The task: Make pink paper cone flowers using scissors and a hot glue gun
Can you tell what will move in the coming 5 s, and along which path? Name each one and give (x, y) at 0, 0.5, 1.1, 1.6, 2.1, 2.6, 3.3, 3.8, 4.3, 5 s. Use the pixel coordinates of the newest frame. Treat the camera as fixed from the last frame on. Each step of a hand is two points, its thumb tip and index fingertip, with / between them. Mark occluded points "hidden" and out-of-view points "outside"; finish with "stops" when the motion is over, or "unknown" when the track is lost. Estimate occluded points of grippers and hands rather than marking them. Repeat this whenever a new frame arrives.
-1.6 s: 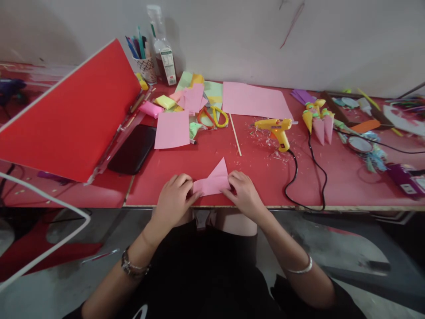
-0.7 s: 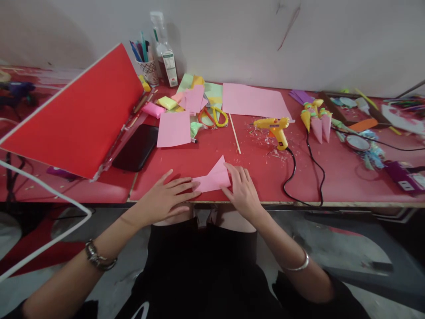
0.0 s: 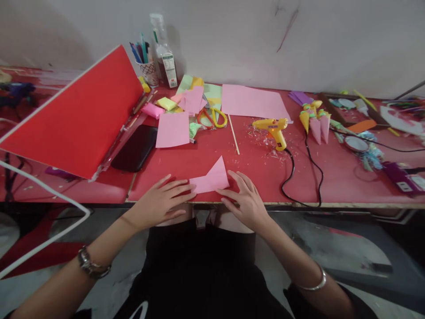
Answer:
folded pink paper sheet: (213, 179) (213, 179) (212, 181) (224, 184) (226, 183) (224, 185) stops
pink paper strip: hidden hidden hidden hidden hidden hidden (232, 179) (239, 180) (237, 179) (243, 179)
left hand: (184, 210)/(196, 195) (184, 205)/(193, 196) (186, 208)/(194, 194) (215, 186)/(217, 182) (212, 180)/(215, 174) stops
right hand: (223, 198)/(217, 191) (239, 193)/(232, 186) (220, 183)/(207, 172) (232, 170)/(222, 179) (227, 167)/(222, 167) (228, 169)/(222, 171) (234, 179)/(228, 171) (240, 179)/(234, 174) (243, 186)/(237, 174) (248, 187)/(238, 181)

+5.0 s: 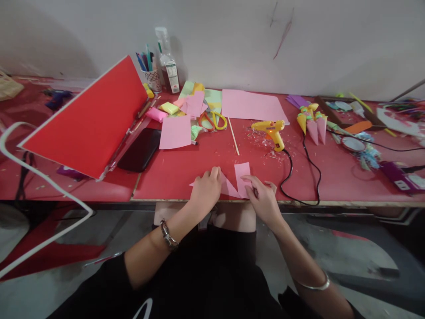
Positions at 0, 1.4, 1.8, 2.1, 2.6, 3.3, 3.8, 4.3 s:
folded pink paper sheet: (223, 186) (213, 186) (211, 179) (206, 168) (212, 183) (214, 176) stops
pink paper strip: (243, 178) (202, 96) (207, 104) stops
left hand: (212, 180)/(217, 172) (208, 184)/(203, 169) (200, 177)/(201, 177) (204, 176)/(206, 178) (203, 203)/(212, 184) (205, 187)/(210, 188) (203, 179)/(197, 187) (201, 178)/(199, 182)
right hand: (248, 186)/(238, 180) (210, 115)/(205, 104) (215, 126)/(211, 116) (214, 175)/(206, 174) (225, 193)/(216, 181) (229, 184)/(222, 187) (224, 175)/(229, 185) (222, 173)/(227, 181)

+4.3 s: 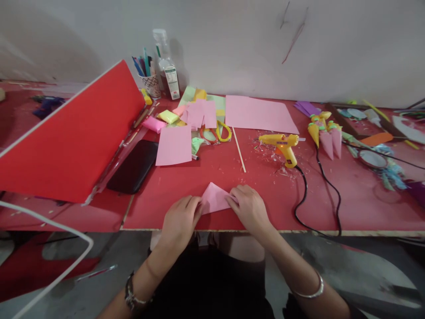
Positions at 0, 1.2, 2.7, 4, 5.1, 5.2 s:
folded pink paper sheet: (214, 199) (215, 196) (215, 200) (212, 216) (223, 209) (220, 194)
left hand: (202, 202)/(200, 204) (222, 241)/(228, 205) (182, 245)/(194, 214) (215, 227)/(199, 229) (215, 179)/(196, 185) (218, 167)/(198, 176)
right hand: (226, 194)/(231, 203) (223, 192)/(229, 199) (241, 228)/(241, 200) (218, 219)/(214, 222) (225, 193)/(213, 197) (224, 184)/(215, 190)

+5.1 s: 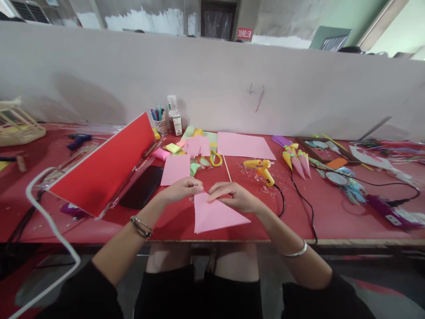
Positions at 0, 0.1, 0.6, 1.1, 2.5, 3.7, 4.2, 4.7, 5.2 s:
folded pink paper sheet: (214, 215) (212, 204) (211, 181) (211, 183) (211, 181) (208, 182) (206, 174) (214, 180) (219, 181)
left hand: (207, 188)/(193, 196) (209, 181)/(195, 189) (207, 164)/(201, 175) (213, 173)/(209, 177) (207, 172)/(207, 177) (208, 172)/(198, 179) (201, 164)/(194, 175) (209, 171)/(210, 179) (220, 193)/(217, 174)
right hand: (214, 200)/(206, 203) (214, 193)/(207, 198) (213, 174)/(218, 179) (211, 178)/(217, 180) (209, 177)/(217, 192) (220, 180)/(221, 184) (219, 174)/(216, 171) stops

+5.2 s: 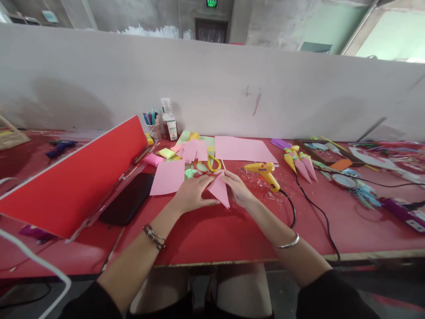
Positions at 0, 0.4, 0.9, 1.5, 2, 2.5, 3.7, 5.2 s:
folded pink paper sheet: (219, 188) (219, 188) (211, 182) (211, 182) (216, 187) (211, 181) (209, 177) (207, 173)
left hand: (220, 202)/(216, 180) (211, 184)/(214, 178) (205, 174)/(199, 185) (207, 174)/(198, 170) (210, 174)/(209, 179) (214, 178)/(215, 176) (213, 177)/(217, 176) (197, 173)/(192, 183)
right hand: (217, 176)/(216, 175) (220, 171)/(215, 174) (214, 180)/(214, 183) (214, 179)/(215, 182) (215, 182)/(225, 190) (205, 197)/(217, 189) (214, 188)/(210, 184) (220, 178)/(216, 178)

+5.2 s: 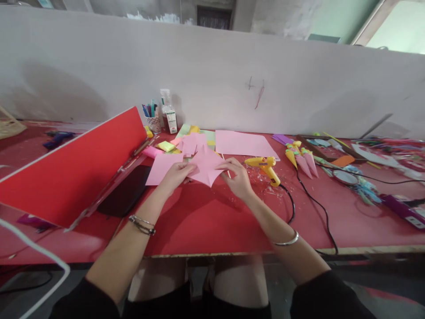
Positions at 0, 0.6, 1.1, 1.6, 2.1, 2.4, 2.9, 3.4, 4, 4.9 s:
left hand: (197, 166)/(191, 176) (211, 172)/(203, 185) (191, 155)/(193, 176) (188, 154)/(193, 174) (193, 162)/(195, 179) (194, 167)/(200, 173) (206, 166)/(208, 164) (205, 167)/(205, 162) (207, 166)/(205, 170) (209, 173)/(206, 177)
right hand: (220, 171)/(216, 172) (213, 173)/(218, 178) (217, 169)/(222, 176) (220, 169)/(221, 169) (219, 168)/(217, 164) (216, 172)/(217, 174) (219, 170)/(224, 174) (219, 167)/(224, 164) (215, 170)/(213, 172) (210, 174)/(209, 175)

